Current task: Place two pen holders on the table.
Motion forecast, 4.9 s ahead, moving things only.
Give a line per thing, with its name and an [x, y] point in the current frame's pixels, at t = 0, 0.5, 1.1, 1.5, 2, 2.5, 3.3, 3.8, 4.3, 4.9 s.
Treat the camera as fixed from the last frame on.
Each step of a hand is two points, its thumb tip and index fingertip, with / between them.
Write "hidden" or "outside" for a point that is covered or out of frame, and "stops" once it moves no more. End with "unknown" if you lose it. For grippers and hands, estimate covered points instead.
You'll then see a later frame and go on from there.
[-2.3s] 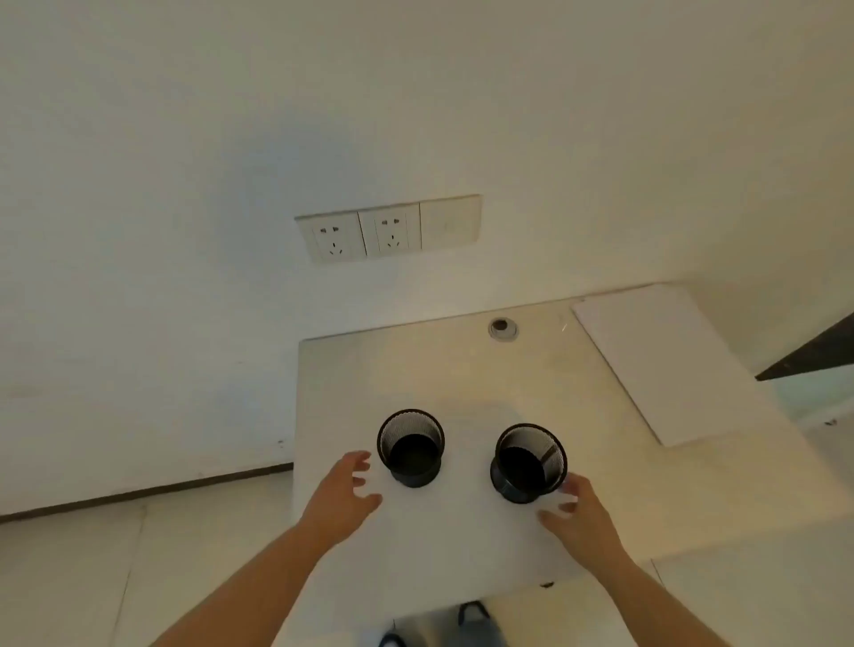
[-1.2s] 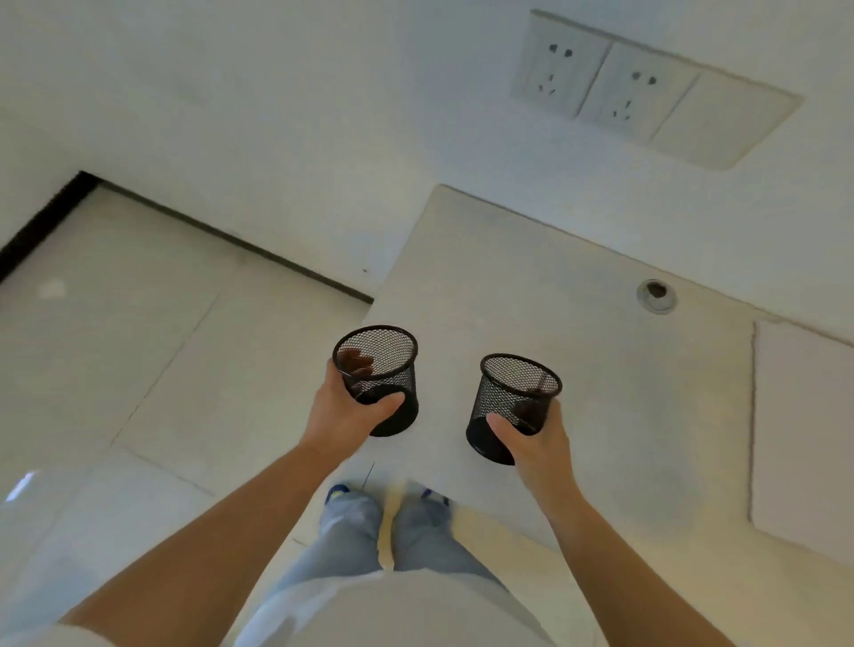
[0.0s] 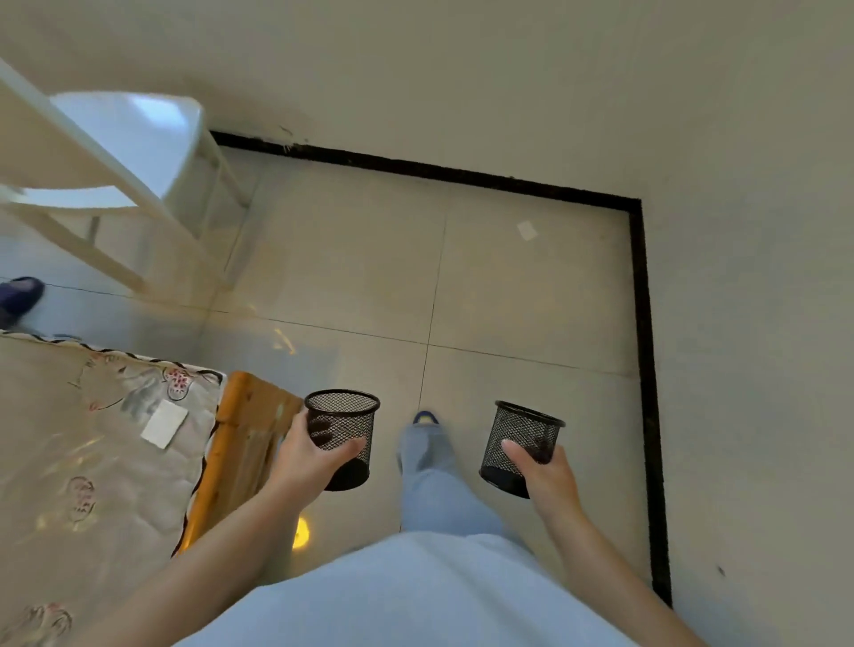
black mesh pen holder: [342, 438] [274, 258] [226, 59] [174, 2] outside outside outside outside outside outside
black mesh pen holder: [520, 448] [459, 220] [378, 79] outside outside outside outside outside outside outside
left hand: [364, 437]/[327, 407] [293, 247]/[256, 249] [238, 47]/[208, 52] outside outside outside outside outside outside outside
right hand: [503, 445]/[517, 438] [436, 207]/[455, 210] [355, 59]/[371, 64] outside outside outside outside outside outside outside

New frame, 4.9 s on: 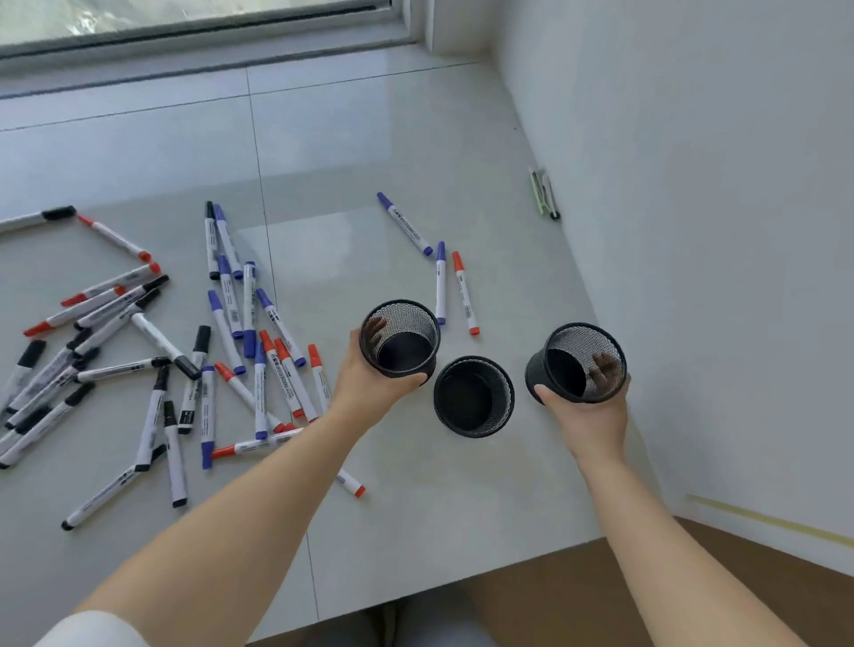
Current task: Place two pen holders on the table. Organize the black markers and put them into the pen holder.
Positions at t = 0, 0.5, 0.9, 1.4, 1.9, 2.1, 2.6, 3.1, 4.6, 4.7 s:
black mesh pen holder: [400, 341] [410, 353] stops
black mesh pen holder: [578, 364] [565, 382] [568, 377] [568, 377] [568, 377] hidden hidden hidden hidden hidden
bunch of black-capped markers: [109, 491] [109, 491] [109, 491] [109, 491] [123, 482] [133, 478] outside [39, 370] outside outside
bunch of black-capped markers: [175, 454] [175, 454] [175, 454] [175, 454] [175, 454] [168, 446] [136, 410] [133, 405] outside outside
left hand: [428, 374]/[384, 326] [434, 388]/[392, 333] [360, 410]/[351, 382] [137, 511]/[140, 493] [101, 486]/[98, 467] [108, 492]/[104, 481] outside [9, 389]/outside outside outside
right hand: [536, 385]/[592, 359] [526, 404]/[577, 376] [589, 437]/[615, 387] [272, 451]/[252, 445] [165, 455]/[174, 442] [167, 457]/[180, 436] [125, 421]/[141, 424] [122, 412]/[155, 407] outside outside

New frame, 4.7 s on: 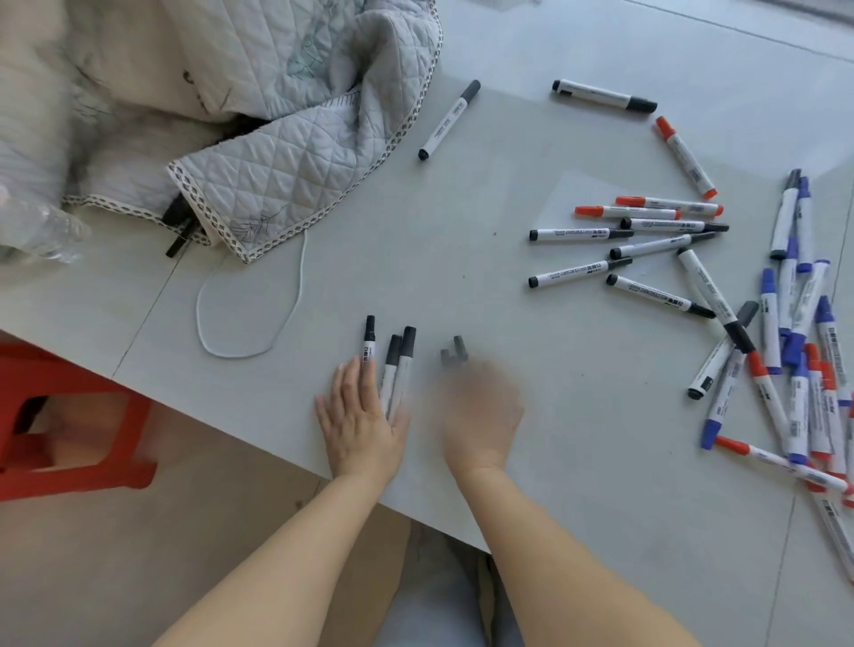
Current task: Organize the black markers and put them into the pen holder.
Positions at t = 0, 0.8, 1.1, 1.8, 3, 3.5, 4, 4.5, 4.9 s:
bunch of black-capped markers: [387, 368] [389, 394] stops
bunch of black-capped markers: [456, 363] [450, 409] stops
pair of black-capped markers: [450, 120] [455, 114] [463, 106] [579, 85] [607, 200] [387, 307] [373, 353] [357, 395] [394, 341]
bunch of black-capped markers: [576, 272] [576, 272] [549, 253] [643, 235] [613, 327] [522, 391] [516, 393] [511, 425] [511, 425]
left hand: [403, 397]/[363, 356] [428, 179]/[443, 155] [433, 135]/[455, 130] [557, 94]/[548, 90] [586, 232]/[572, 233] [391, 320]/[371, 325] [379, 373]/[347, 349] [439, 343]/[412, 302] [601, 288]/[600, 247]
right hand: [448, 383]/[471, 358] [579, 291]/[570, 238] [563, 255]/[550, 223] [642, 258]/[663, 238] [624, 337]/[638, 338] [518, 405]/[528, 412] [505, 404]/[543, 377] [547, 399]/[577, 380] [705, 381]/[697, 359]

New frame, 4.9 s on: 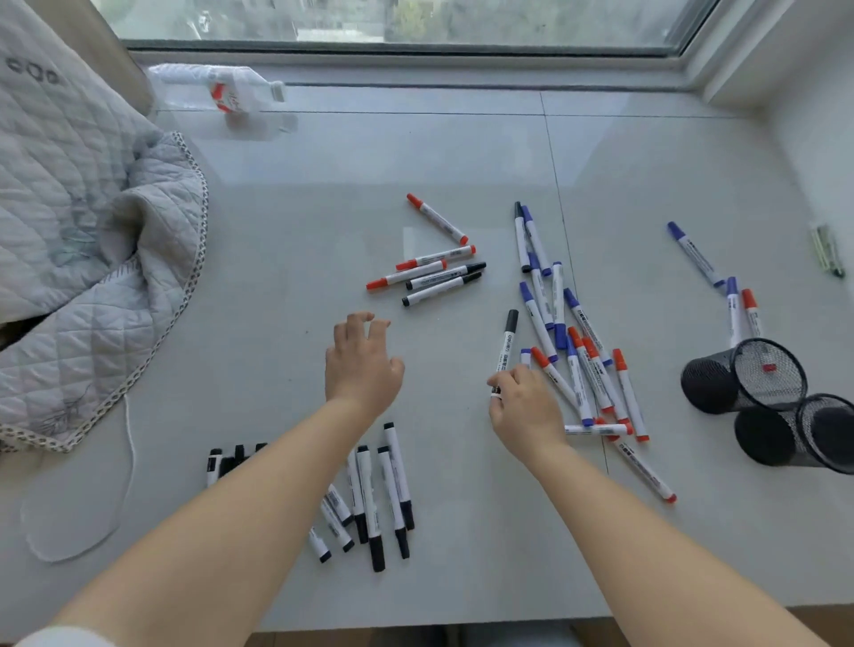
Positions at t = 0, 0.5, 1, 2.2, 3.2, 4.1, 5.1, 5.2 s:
bunch of black-capped markers: [254, 517] [254, 517] [254, 517] [254, 517] [240, 505] [221, 510] stops
pair of black-capped markers: [220, 467] [220, 467] [220, 467] [220, 467] [204, 489] [198, 507] stops
bunch of black-capped markers: [384, 500] [384, 500] [384, 500] [384, 500] [328, 489] [319, 508] stops
pair of black-capped markers: [444, 282] [455, 277] [451, 277] [260, 424] [256, 504] [246, 504] stops
pair of black-capped markers: [504, 352] [498, 355] [512, 248] [420, 434] [362, 459] [354, 487] stops
bunch of red-capped markers: [643, 470] [643, 470] [643, 470] [643, 470] [643, 470] [643, 470] [648, 465] [667, 459]
left hand: [391, 352]/[381, 318] [435, 291]/[429, 265] [439, 292]/[429, 273] [275, 436]/[252, 460] [247, 503]/[184, 482] [324, 469]/[296, 424] [568, 431]/[564, 425] [565, 426]/[560, 425]
right hand: [497, 392]/[491, 374] [500, 357]/[486, 354] [536, 252]/[529, 245] [417, 446]/[426, 453] [319, 506]/[371, 459] [419, 484]/[441, 452] [652, 480]/[651, 469] [669, 479]/[673, 470]

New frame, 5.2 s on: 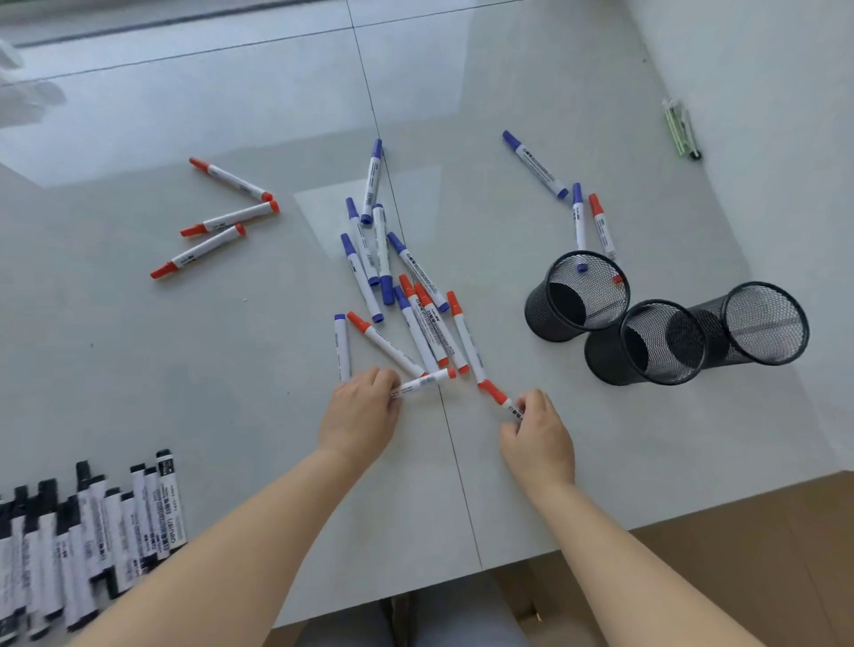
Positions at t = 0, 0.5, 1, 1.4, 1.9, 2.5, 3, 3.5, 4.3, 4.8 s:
bunch of red-capped markers: [422, 383] [365, 324] [368, 333] [224, 294] [200, 226] [215, 247] [182, 278] [231, 440] [236, 466] [232, 465]
bunch of red-capped markers: [506, 404] [461, 319] [437, 327] [404, 326] [295, 196] [219, 170] [251, 232] [278, 425] [268, 457] [272, 472]
left hand: [395, 390]/[392, 390] [390, 336]/[372, 345] [385, 353]/[376, 373] [255, 311]/[260, 316] [195, 251]/[191, 235] [213, 275]/[192, 268] [195, 301]/[179, 309] [246, 447]/[247, 459] [252, 477]/[210, 451] [243, 475]/[200, 449]
right hand: [515, 424]/[516, 414] [437, 333]/[467, 318] [445, 349]/[459, 344] [414, 361]/[422, 364] [309, 235]/[315, 234] [250, 184]/[260, 181] [257, 262]/[262, 263] [280, 454]/[292, 447] [267, 481]/[287, 432] [280, 468]/[305, 421]

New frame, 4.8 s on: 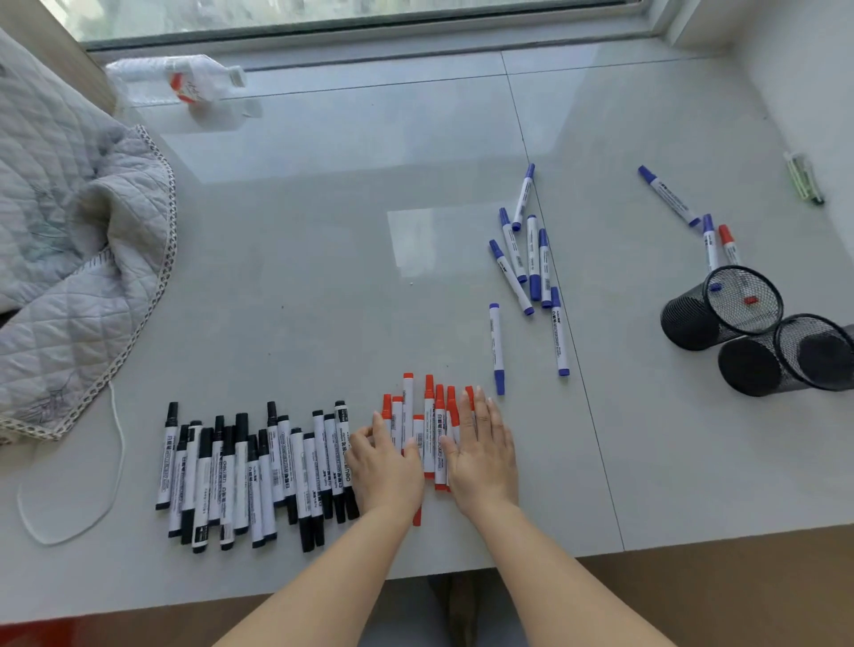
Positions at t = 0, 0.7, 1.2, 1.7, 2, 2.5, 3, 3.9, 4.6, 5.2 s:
bunch of red-capped markers: [403, 420] [405, 428] [405, 428] [405, 428] [405, 428] [398, 424] [425, 469] hidden hidden hidden
red-capped marker: [737, 263] [737, 263] [734, 263] [755, 179] [579, 329] [491, 439] [489, 431] stops
bunch of blue-capped markers: [496, 348] [496, 348] [496, 348] [496, 348] [496, 348] [496, 348] [496, 348] [487, 248] [517, 224] [527, 215]
bunch of blue-capped markers: [559, 332] [559, 332] [559, 332] [559, 332] [559, 332] [559, 332] [559, 332] [544, 242] [618, 206] [718, 221]
left hand: [409, 431]/[369, 405] [578, 347]/[567, 307] [620, 362]/[599, 292] [619, 358]/[603, 315] [516, 380]/[508, 357] [419, 447]/[396, 411] [453, 373]/[442, 349] [507, 252]/[479, 263] [518, 233]/[509, 240] [510, 217]/[525, 208]
right hand: [444, 429]/[474, 388] [716, 278]/[720, 252] [735, 260]/[735, 261] [754, 178]/[759, 176] [576, 324]/[577, 323] [490, 434]/[494, 430] [561, 362]/[560, 354] [530, 250]/[554, 254] [602, 220]/[616, 218] [708, 235]/[718, 238]

